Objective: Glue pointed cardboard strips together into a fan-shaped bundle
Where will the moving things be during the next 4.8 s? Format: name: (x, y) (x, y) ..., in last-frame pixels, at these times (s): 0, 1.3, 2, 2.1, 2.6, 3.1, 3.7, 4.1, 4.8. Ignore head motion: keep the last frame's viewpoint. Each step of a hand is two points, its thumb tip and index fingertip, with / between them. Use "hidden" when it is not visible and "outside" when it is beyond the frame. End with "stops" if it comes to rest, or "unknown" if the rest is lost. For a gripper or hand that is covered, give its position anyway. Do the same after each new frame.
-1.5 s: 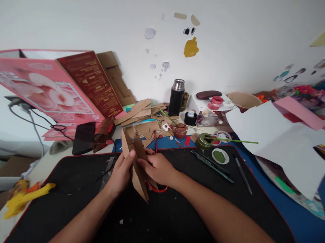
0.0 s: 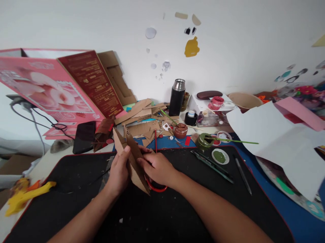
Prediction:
boat-shaped bundle of pointed cardboard strips: (132, 160) (127, 156) (120, 153) (118, 150) (120, 155) (130, 165) (144, 174) (144, 174) (127, 158)
left hand: (131, 145)/(141, 148) (121, 141)/(130, 143) (112, 136)/(125, 139) (110, 134)/(122, 137) (112, 134)/(125, 139) (131, 141)/(141, 149) (154, 160)/(152, 150) (153, 158)/(153, 151) (124, 142)/(131, 135)
right hand: (137, 160)/(141, 170) (135, 164)/(142, 173) (133, 167)/(140, 175) (135, 162)/(139, 173) (131, 167)/(138, 173) (145, 146)/(145, 156) (144, 147)/(148, 155) (144, 146)/(143, 153) (142, 150)/(139, 155)

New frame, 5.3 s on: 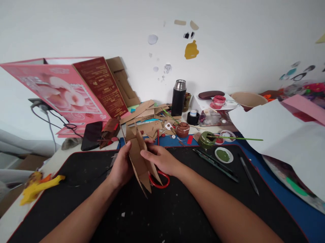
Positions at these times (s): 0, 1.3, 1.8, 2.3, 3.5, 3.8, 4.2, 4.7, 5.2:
boat-shaped bundle of pointed cardboard strips: (140, 159) (137, 156) (136, 155) (137, 155) (139, 151) (140, 150) (140, 149) (142, 148) (143, 145)
left hand: (134, 140)/(144, 135) (132, 137)/(138, 135) (132, 136)/(139, 135) (134, 137)/(141, 136) (133, 138)/(144, 139) (137, 140)/(143, 141) (135, 139)/(146, 141) (141, 142)/(144, 143) (142, 143)/(145, 144)
right hand: (139, 151)/(136, 155) (142, 147)/(142, 158) (137, 152)/(141, 160) (136, 153)/(141, 162) (139, 150)/(143, 159) (136, 154)/(143, 160) (139, 149)/(143, 157) (139, 150)/(144, 157) (141, 148)/(145, 155)

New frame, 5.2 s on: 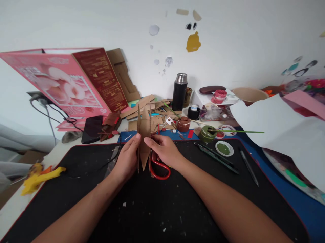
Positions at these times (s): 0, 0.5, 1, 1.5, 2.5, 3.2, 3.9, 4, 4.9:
boat-shaped bundle of pointed cardboard strips: (144, 137) (146, 134) (151, 132) stops
left hand: (143, 134)/(146, 136) (142, 135)/(149, 135) (151, 139)/(155, 139) (152, 140)/(156, 137) (145, 135)/(152, 137) (148, 137)/(152, 139) (146, 136)/(152, 138) (149, 138)/(154, 138) (153, 141)/(155, 139)
right hand: (142, 139)/(146, 147) (146, 135)/(151, 144) (147, 134)/(151, 142) (148, 132)/(153, 142) (148, 132)/(153, 141) (149, 132)/(154, 141) (150, 130)/(155, 140) (150, 131)/(154, 140) (145, 136)/(149, 142)

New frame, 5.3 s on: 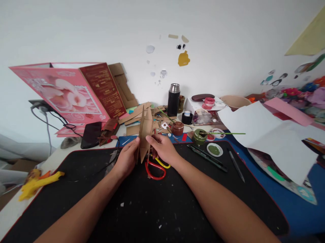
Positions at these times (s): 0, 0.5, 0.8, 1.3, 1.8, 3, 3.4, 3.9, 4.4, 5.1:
boat-shaped bundle of pointed cardboard strips: (145, 134) (145, 134) (146, 135) (146, 135) (145, 135) (147, 133) (147, 133) (148, 134) (141, 140) (137, 144)
left hand: (142, 138)/(147, 142) (143, 139)/(147, 143) (147, 141)/(149, 143) (146, 141)/(147, 143) (145, 141)/(146, 144) (145, 140)/(149, 141) (144, 139)/(147, 142) (147, 141)/(149, 142) (137, 134)/(142, 136) (135, 133)/(145, 138)
right hand: (144, 136)/(149, 144) (144, 137)/(148, 145) (142, 139)/(146, 145) (143, 139)/(146, 146) (143, 139)/(145, 145) (145, 135)/(149, 144) (145, 135)/(148, 143) (143, 137)/(146, 143) (139, 143)/(143, 149) (132, 155)/(141, 160)

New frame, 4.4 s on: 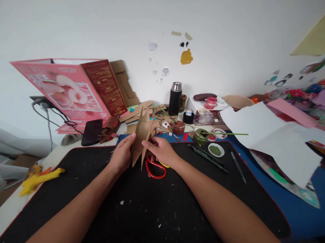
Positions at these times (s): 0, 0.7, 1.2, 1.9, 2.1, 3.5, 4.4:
boat-shaped bundle of pointed cardboard strips: (142, 138) (137, 143) (136, 143) (132, 140) (132, 141) (131, 142) (129, 142)
left hand: (137, 132)/(142, 135) (136, 131)/(146, 137) (133, 131)/(142, 135) (139, 134)/(138, 138) (137, 133)/(138, 135) (134, 132)/(139, 134) (130, 129)/(136, 132)
right hand: (140, 142)/(143, 147) (133, 153)/(141, 159) (134, 149)/(143, 160) (133, 151)/(144, 162) (131, 154)/(143, 161) (131, 155)/(144, 165) (132, 155)/(141, 165)

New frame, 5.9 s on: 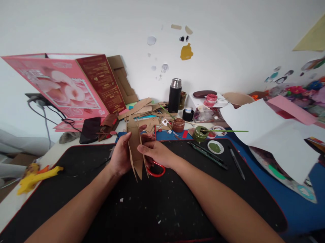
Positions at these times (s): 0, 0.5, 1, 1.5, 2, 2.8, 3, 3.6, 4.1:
boat-shaped bundle of pointed cardboard strips: (136, 148) (135, 147) (136, 147) (134, 149) (132, 151) (128, 153) stops
left hand: (135, 132)/(146, 126) (136, 133)/(147, 127) (136, 134)/(146, 130) (131, 127)/(141, 128) (129, 126)/(139, 128) (122, 121)/(131, 126) (130, 125)/(129, 131) (131, 128)/(130, 131) (128, 126)/(134, 127)
right hand: (135, 146)/(143, 157) (132, 150)/(140, 158) (130, 150)/(140, 157) (130, 152)/(140, 160) (127, 157)/(139, 163) (127, 156)/(144, 162) (125, 161)/(144, 164) (126, 160)/(141, 165) (125, 162)/(140, 165)

